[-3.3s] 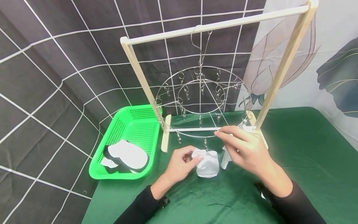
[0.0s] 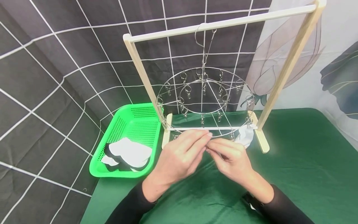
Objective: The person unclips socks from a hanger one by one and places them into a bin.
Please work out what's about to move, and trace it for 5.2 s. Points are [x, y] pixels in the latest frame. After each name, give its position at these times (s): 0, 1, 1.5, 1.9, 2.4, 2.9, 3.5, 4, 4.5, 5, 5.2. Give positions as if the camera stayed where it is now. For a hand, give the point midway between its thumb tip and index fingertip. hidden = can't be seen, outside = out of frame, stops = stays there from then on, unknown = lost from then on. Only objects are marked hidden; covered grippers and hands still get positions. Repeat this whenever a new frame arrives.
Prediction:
white sock: [211, 158] [211, 158] [211, 158] [211, 158] [211, 158] [210, 167] [210, 167] [212, 166] [208, 173] [150, 152] [142, 151]
left hand: [206, 140] [189, 135] [185, 134] [197, 166] [203, 154] [208, 154] [208, 155] [210, 156] [207, 160] [144, 141] [129, 142]
right hand: [208, 149] [229, 133] [229, 134] [228, 135] [228, 136] [226, 136] [223, 143] [209, 149] stops

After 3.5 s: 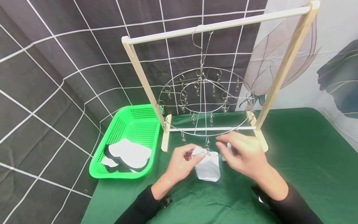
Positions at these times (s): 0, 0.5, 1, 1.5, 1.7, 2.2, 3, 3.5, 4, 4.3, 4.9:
white sock: [207, 166] [208, 165] [205, 171] [149, 152] [140, 151] [133, 153] stops
left hand: [207, 155] [209, 155] [205, 160] [144, 142] [128, 143] [118, 139] [198, 139] [198, 137] [187, 133] [183, 131] [181, 130]
right hand: [220, 142] [207, 148] [210, 148] [209, 148] [209, 147] [209, 148] [207, 149] [205, 150] [214, 145] [231, 129] [234, 129]

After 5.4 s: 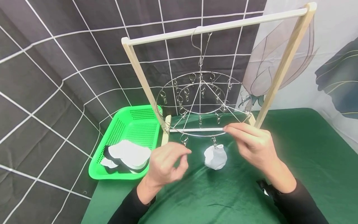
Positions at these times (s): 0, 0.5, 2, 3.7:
white sock: [215, 157] [215, 157] [213, 169] [171, 162]
left hand: [189, 153] [205, 160] [210, 161] [167, 159]
right hand: [231, 131] [229, 132] [220, 144] [211, 149]

